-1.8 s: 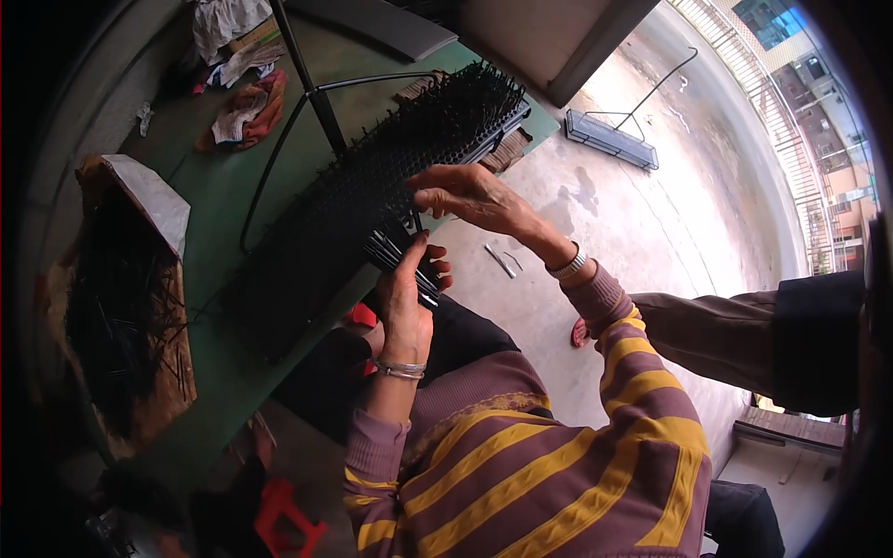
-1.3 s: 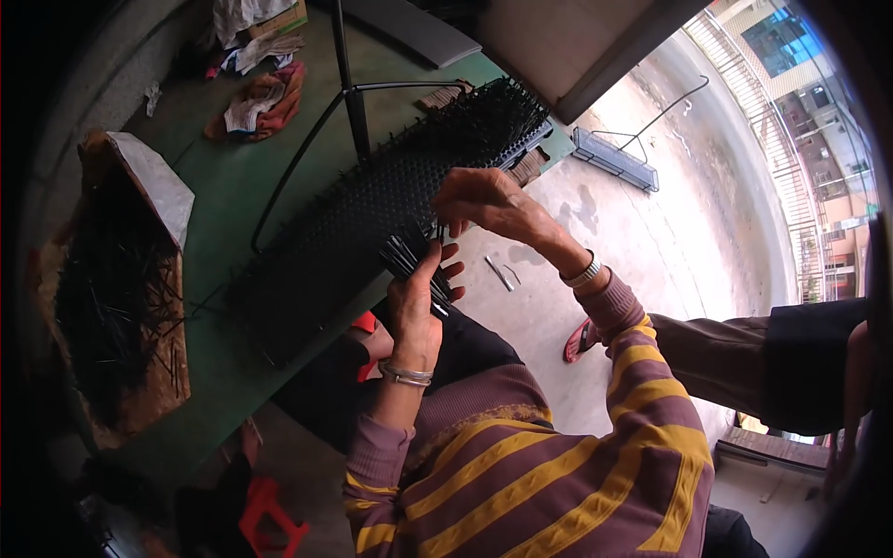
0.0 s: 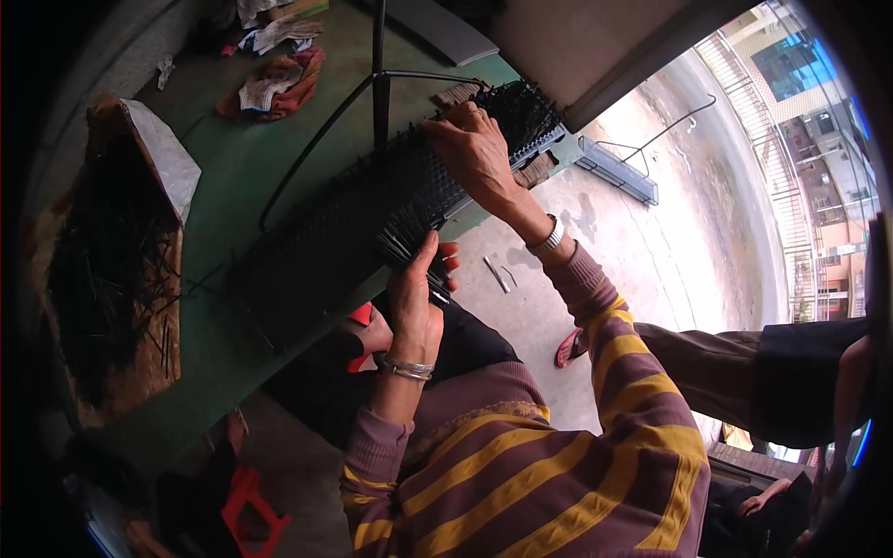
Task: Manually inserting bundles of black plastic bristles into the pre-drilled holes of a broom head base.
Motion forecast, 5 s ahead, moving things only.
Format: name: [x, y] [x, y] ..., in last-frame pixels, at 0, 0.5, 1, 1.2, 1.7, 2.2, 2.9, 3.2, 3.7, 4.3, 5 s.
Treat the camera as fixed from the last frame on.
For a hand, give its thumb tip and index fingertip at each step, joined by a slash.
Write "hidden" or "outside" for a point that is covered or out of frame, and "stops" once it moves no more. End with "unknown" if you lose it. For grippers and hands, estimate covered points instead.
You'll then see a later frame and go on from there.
left hand: [429, 232]/[435, 234] [445, 236]/[445, 236] [431, 234]/[439, 231] [431, 236]/[439, 232] [433, 237]/[440, 236] [439, 237]/[444, 238] [448, 236]/[447, 239] [450, 236]/[450, 237] [451, 242]/[453, 238] [438, 238]/[444, 235] [440, 237]/[444, 239]
right hand: [436, 139]/[434, 128] [448, 208]/[445, 209] [480, 125]/[481, 121] [478, 124]/[478, 120] [468, 120]/[467, 120] [453, 129]/[449, 123] [458, 132]/[447, 117] [456, 139]/[456, 119] [458, 203]/[460, 212] [497, 118]/[495, 115] [473, 129]/[470, 124]

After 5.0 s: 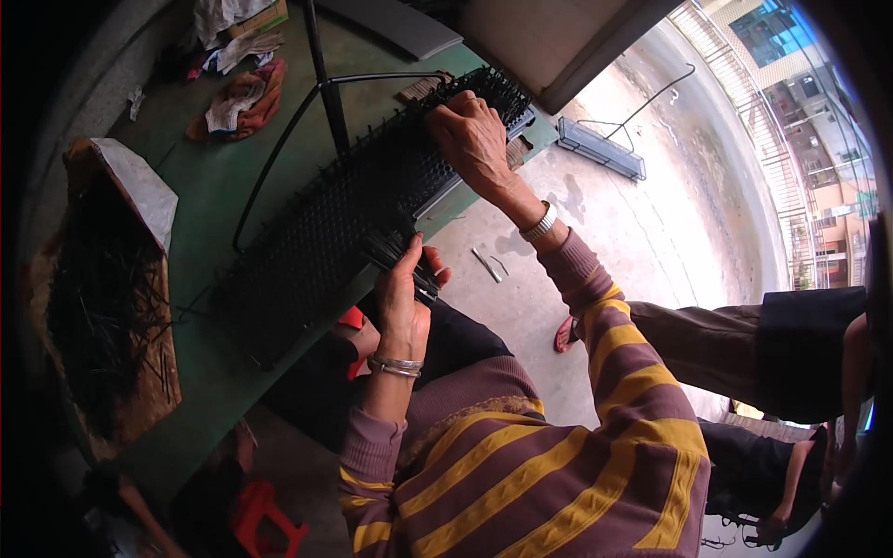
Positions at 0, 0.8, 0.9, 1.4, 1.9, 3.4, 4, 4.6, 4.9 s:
right hand: [438, 124]/[434, 119] [477, 118]/[476, 113] [470, 117]/[469, 111] [447, 173]/[439, 167] [486, 127]/[485, 124] [415, 209]/[415, 213] [413, 202]/[412, 203] [405, 115]/[403, 115] [406, 117]/[406, 114]

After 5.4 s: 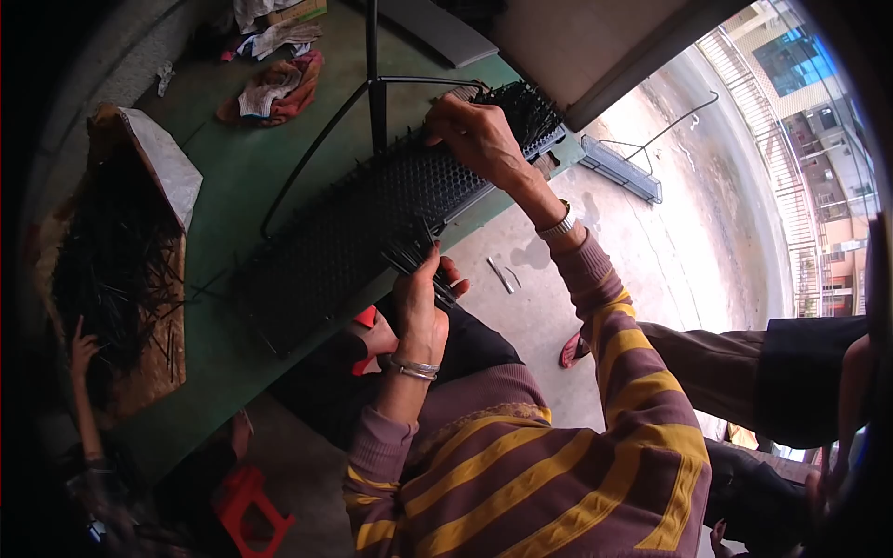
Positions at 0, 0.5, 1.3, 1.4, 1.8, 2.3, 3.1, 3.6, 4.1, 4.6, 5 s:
right hand: [437, 122]/[437, 124] [425, 128]/[426, 124] [431, 131]/[437, 130] [431, 134]/[438, 133] [428, 137]/[437, 138] [433, 177]/[430, 172] [468, 123]/[467, 122] [471, 118]/[469, 119] [467, 118]/[466, 119] [447, 122]/[447, 120] [449, 120]/[449, 121]

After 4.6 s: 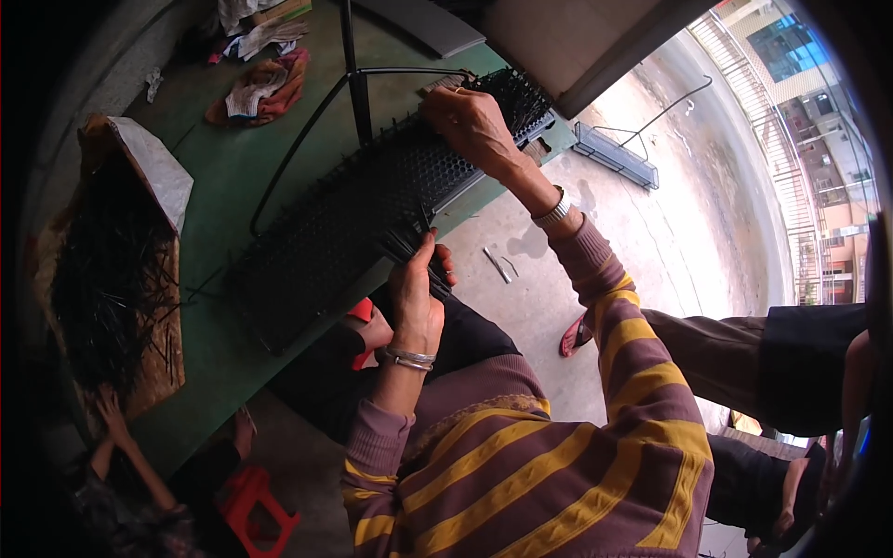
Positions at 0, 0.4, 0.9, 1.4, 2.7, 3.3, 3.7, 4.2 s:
right hand: [434, 112]/[434, 111] [435, 110]/[435, 111] [432, 114]/[434, 116] [436, 138]/[428, 124] [480, 116]/[479, 111] [474, 114]/[473, 112] [471, 113]/[470, 113] [461, 109]/[460, 109]

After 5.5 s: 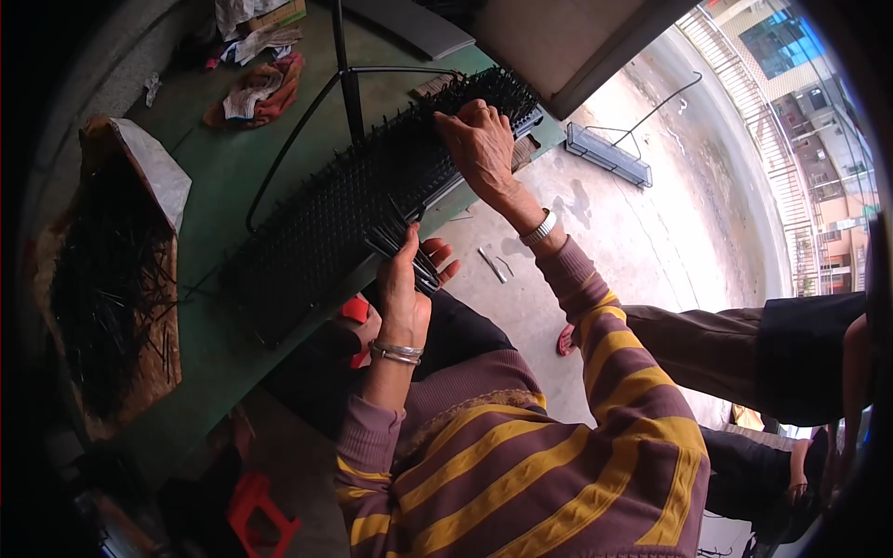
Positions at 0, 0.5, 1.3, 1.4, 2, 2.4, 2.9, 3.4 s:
left hand: [411, 228]/[416, 223] [409, 228]/[416, 224] [444, 226]/[443, 229] [445, 227]/[445, 229] [416, 229]/[424, 227] [418, 229]/[426, 227] [425, 227]/[432, 233] [427, 224]/[435, 226]
right hand: [441, 129]/[441, 120] [437, 123]/[435, 114] [440, 193]/[441, 197] [442, 195]/[444, 199] [488, 118]/[485, 117] [483, 117]/[481, 117] [470, 123]/[465, 123] [465, 131]/[461, 121]

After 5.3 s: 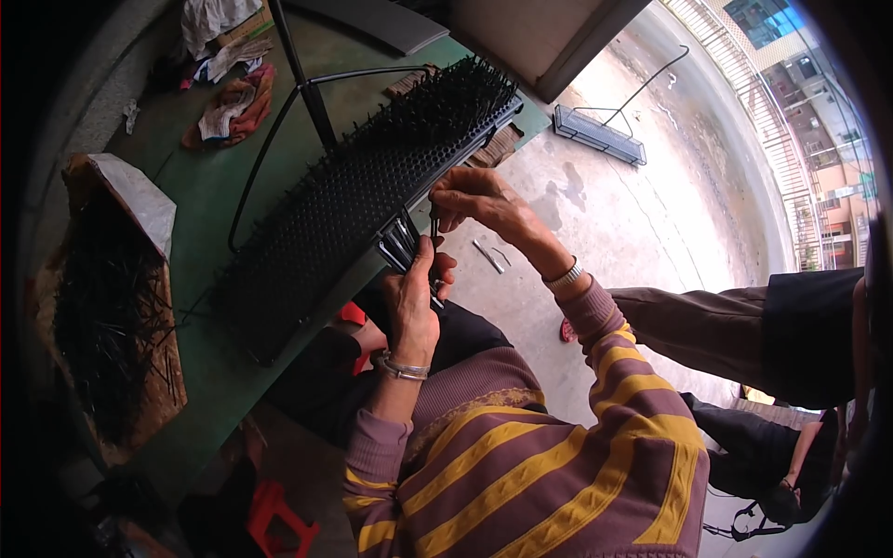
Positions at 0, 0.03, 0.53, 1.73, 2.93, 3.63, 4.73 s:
bundle of black plastic bristles: [407, 258] [406, 258] [396, 264] [394, 264] [394, 261] [394, 255] [389, 261]
left hand: [423, 235]/[434, 242] [421, 234]/[433, 240] [399, 236]/[410, 233] [402, 240]/[411, 237] [403, 235]/[416, 230] [410, 234]/[420, 235] [396, 235]/[404, 229]
right hand: [438, 190]/[435, 197] [440, 189]/[438, 196] [483, 111]/[482, 109] [458, 123]/[460, 119] [460, 127]/[459, 120] [404, 197]/[399, 197] [404, 111]/[402, 108]

